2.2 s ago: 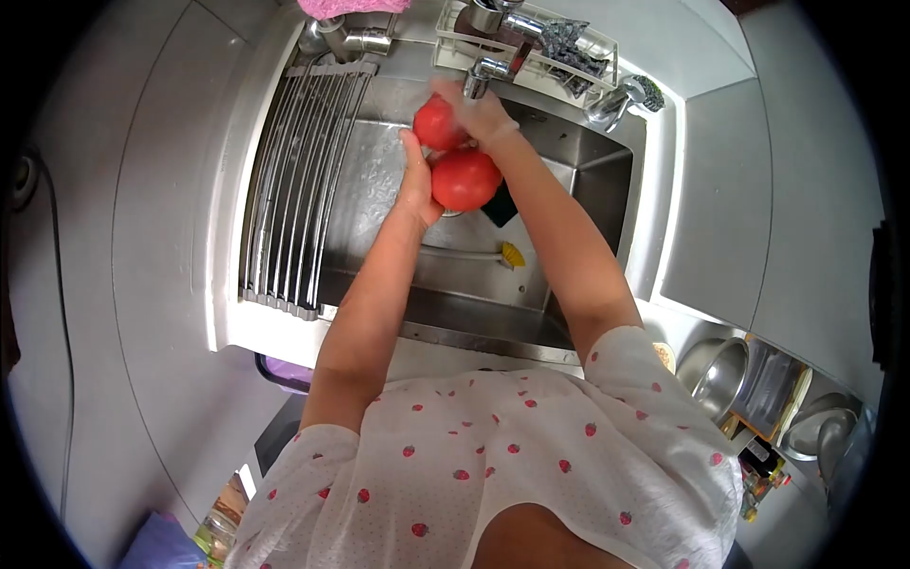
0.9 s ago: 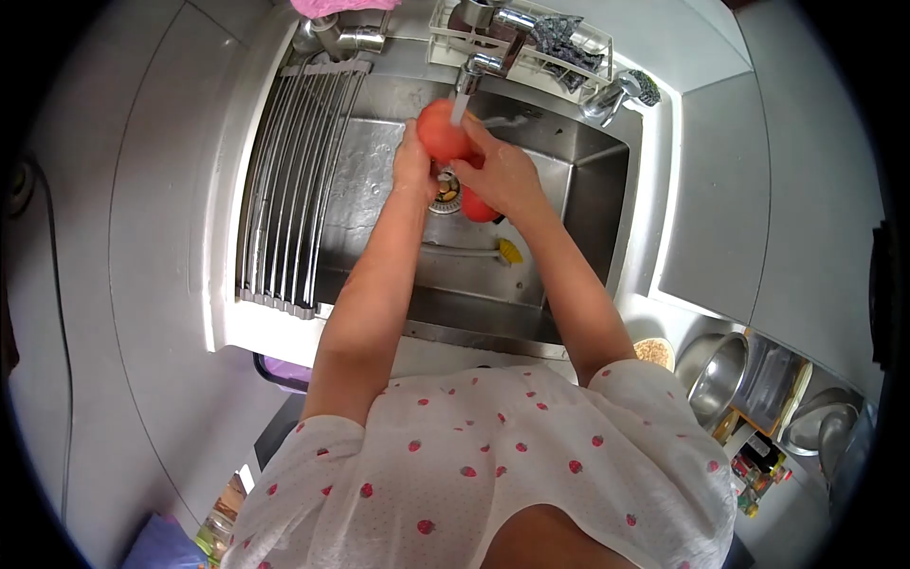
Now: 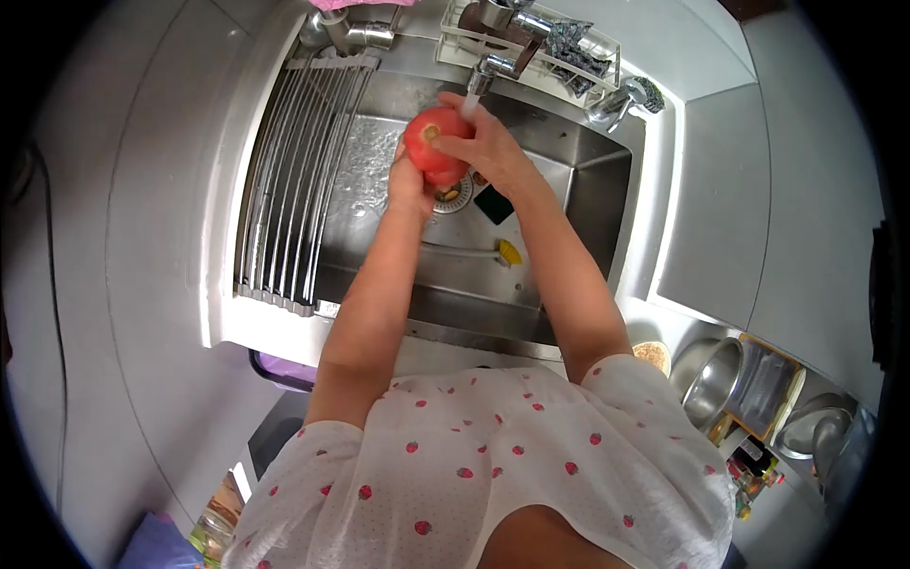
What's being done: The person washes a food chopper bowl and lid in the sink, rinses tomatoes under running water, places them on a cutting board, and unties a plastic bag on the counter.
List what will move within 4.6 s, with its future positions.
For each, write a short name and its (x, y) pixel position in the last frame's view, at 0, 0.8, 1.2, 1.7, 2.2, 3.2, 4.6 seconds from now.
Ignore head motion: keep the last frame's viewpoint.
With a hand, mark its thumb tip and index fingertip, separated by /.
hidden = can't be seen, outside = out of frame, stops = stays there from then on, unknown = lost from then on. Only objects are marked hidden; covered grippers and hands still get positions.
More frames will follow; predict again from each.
large red tomato: (435, 139) (446, 128) (441, 126) (435, 118) (422, 126) (434, 109) (347, 310)
red tomato: (445, 171) (458, 165) (451, 168) (456, 160) (457, 156) (477, 125) (420, 285)
left hand: (421, 137)/(425, 126) (410, 115)/(451, 124) (430, 115)/(456, 120) (412, 113)/(459, 108) (418, 123)/(457, 118) (433, 110)/(453, 102) (352, 361)/(332, 325)
right hand: (435, 139)/(441, 109) (456, 100)/(455, 107) (449, 119)/(449, 105) (476, 113)/(470, 105) (426, 96)/(430, 90) (362, 50)/(385, 15) (423, 300)/(430, 250)

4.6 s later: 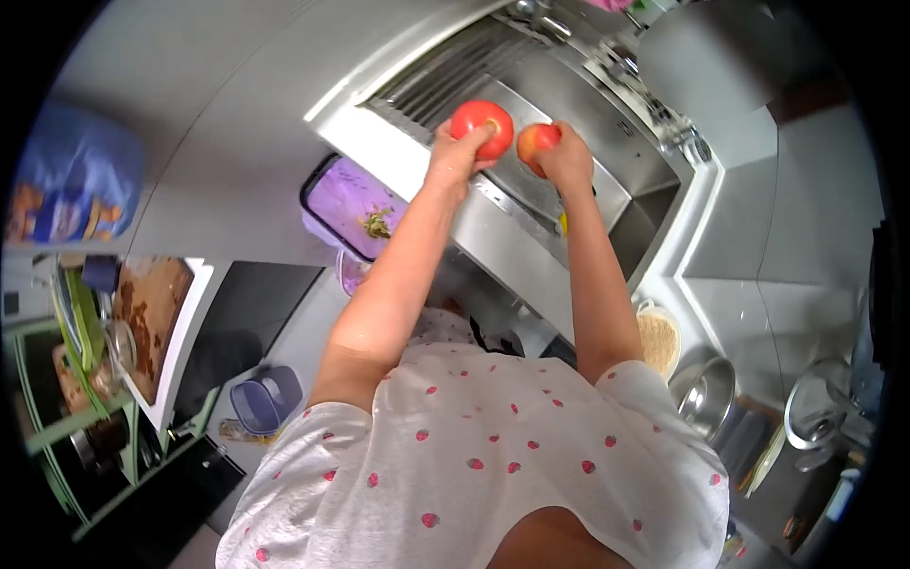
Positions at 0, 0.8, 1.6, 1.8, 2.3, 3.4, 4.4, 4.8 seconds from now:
large red tomato: (482, 129) (172, 334) (134, 342) (135, 337) (141, 340) (143, 340) (131, 364) (131, 357)
red tomato: (539, 147) (221, 333) (143, 309) (148, 313) stops
left hand: (495, 129)/(479, 118) (136, 355)/(154, 335) (137, 347)/(118, 346) (141, 343)/(120, 339) (134, 357)/(129, 355) (135, 356)/(132, 354) (137, 347)/(118, 340) (142, 339)/(122, 328)
right hand: (537, 155)/(557, 128) (185, 344)/(191, 332) (141, 323)/(120, 314) (147, 327)/(126, 324) (129, 345)/(120, 336) (124, 313)/(119, 299) (137, 316)/(133, 294) (138, 271)/(139, 262)

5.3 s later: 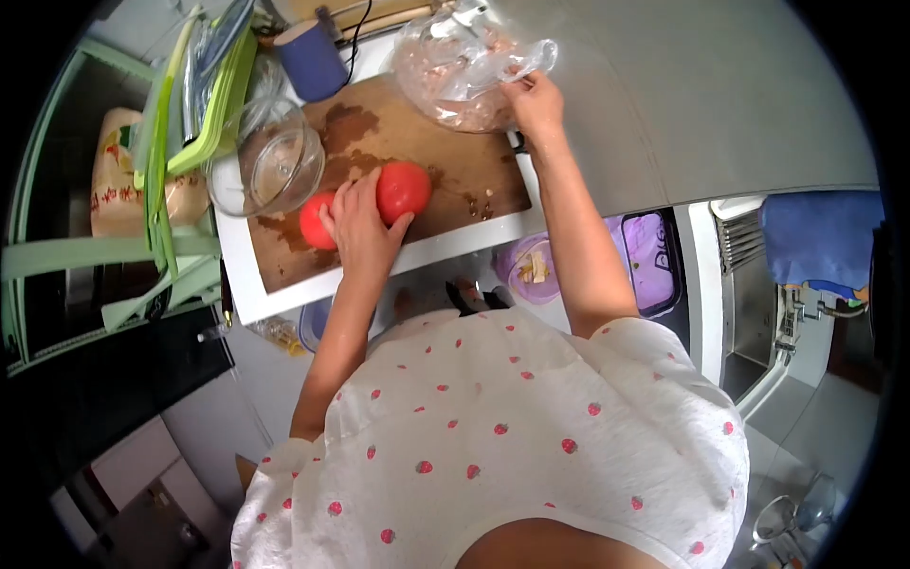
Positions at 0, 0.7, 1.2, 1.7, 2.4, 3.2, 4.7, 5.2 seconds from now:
red tomato: (401, 191) (393, 189) (381, 193) stops
clear plastic bag of food: (462, 71) (466, 74) (466, 74) (466, 74) (451, 68) (470, 53) (472, 71) (462, 68)
white chopper blade: (458, 21) (458, 21) (458, 21) (458, 21) (447, 16) (351, 41) (333, 68) (333, 68)
left hand: (404, 218)/(378, 174) (365, 228)/(353, 185) (361, 217)/(353, 184) (428, 148)/(417, 158) (445, 92)/(443, 72) (456, 120)/(458, 110) (463, 33)/(453, 12) (433, 2)/(427, 3)
right hand: (504, 84)/(510, 74) (416, 189)/(422, 168) (415, 188)/(418, 166) (485, 149)/(491, 153) (474, 7)/outside (378, 29)/(396, 21) (464, 86)/(456, 80) (515, 77)/(504, 51)

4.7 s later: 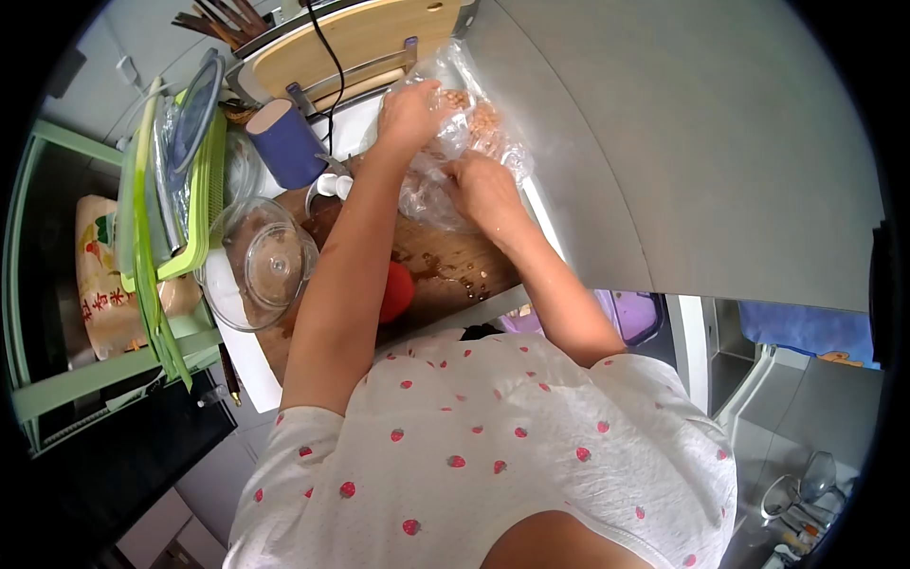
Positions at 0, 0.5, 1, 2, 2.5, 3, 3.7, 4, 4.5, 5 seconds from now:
clear plastic bag of food: (455, 145) (446, 146) (453, 150) (482, 170) (483, 177) (477, 171) (469, 164) (474, 188) (473, 177) (476, 179)
left hand: (447, 112)/(435, 86) (416, 83)/(409, 82) (425, 47)/(434, 57) (490, 29)/(509, 0) (574, 102)/(568, 99) (527, 35)/(515, 63) outside/(414, 9) (558, 27)/(539, 52) (460, 64)/(469, 50) (486, 90)/(494, 108)
right hand: (457, 182)/(448, 174) (508, 170)/(496, 143) (496, 212)/(515, 217) (638, 77)/(607, 63) (575, 56)/(543, 14) (535, 90)/(552, 64) (560, 92)/(539, 84) (478, 133)/(487, 134) (533, 68)/(514, 91) (524, 98)/(530, 94)

